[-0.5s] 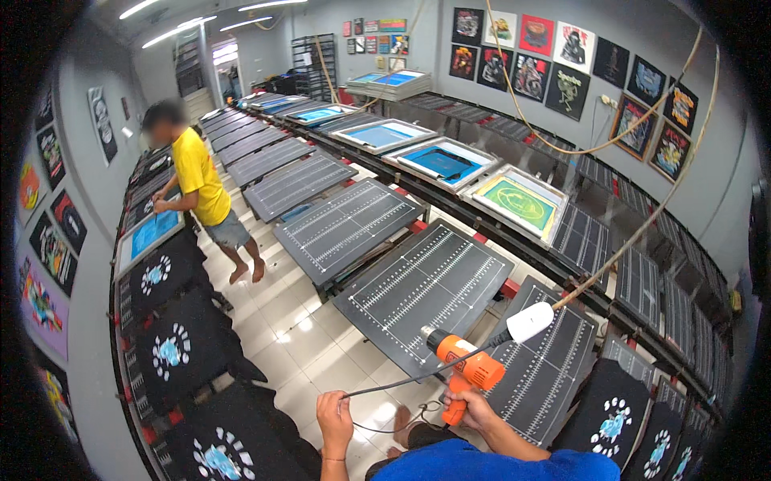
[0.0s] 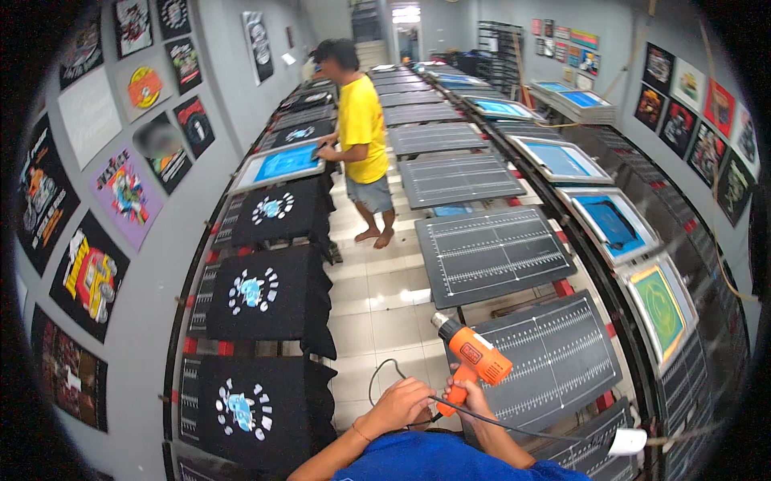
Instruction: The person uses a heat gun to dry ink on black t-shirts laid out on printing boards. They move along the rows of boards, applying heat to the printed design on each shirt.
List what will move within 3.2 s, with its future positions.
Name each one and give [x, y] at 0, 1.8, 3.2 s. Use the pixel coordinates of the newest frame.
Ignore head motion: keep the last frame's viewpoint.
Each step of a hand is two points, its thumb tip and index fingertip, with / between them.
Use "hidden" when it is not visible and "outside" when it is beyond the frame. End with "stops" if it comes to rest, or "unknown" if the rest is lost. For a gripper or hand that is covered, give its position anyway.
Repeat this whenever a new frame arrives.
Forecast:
orange heat gun: [475, 357] [470, 220] [507, 76]
black power cord: [464, 411] [484, 251] [412, 111]
white extension socket with cable: [628, 441] [604, 248] hidden
right hand: [456, 383]/[454, 368] [450, 241]/[452, 234] [504, 80]/[508, 77]

